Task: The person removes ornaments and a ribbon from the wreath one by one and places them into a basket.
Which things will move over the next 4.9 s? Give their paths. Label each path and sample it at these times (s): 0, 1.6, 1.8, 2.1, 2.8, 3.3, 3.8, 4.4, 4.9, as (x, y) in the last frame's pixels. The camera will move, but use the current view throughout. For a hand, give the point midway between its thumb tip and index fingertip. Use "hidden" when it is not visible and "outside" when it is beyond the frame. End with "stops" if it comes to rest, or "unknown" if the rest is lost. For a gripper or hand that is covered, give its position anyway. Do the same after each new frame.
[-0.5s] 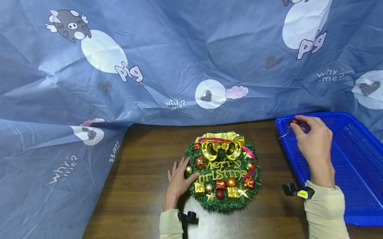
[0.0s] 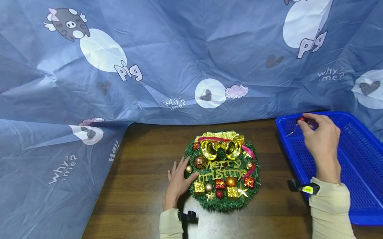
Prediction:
dark red ball ornament: (302, 120) (315, 117) (314, 118) (313, 120) (310, 132) (308, 136) stops
right hand: (294, 117) (307, 115) (306, 116) (305, 118) (304, 129) (303, 134) stops

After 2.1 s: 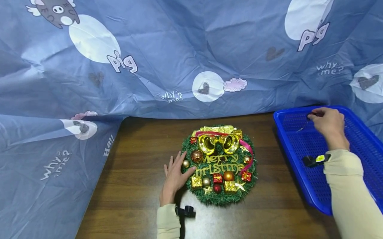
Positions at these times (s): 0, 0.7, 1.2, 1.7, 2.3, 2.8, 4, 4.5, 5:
dark red ball ornament: (312, 116) (308, 128) (306, 132) stops
right hand: (303, 113) (301, 124) (300, 129) (300, 129) (300, 130) (299, 127) (292, 109) (286, 100) (280, 100)

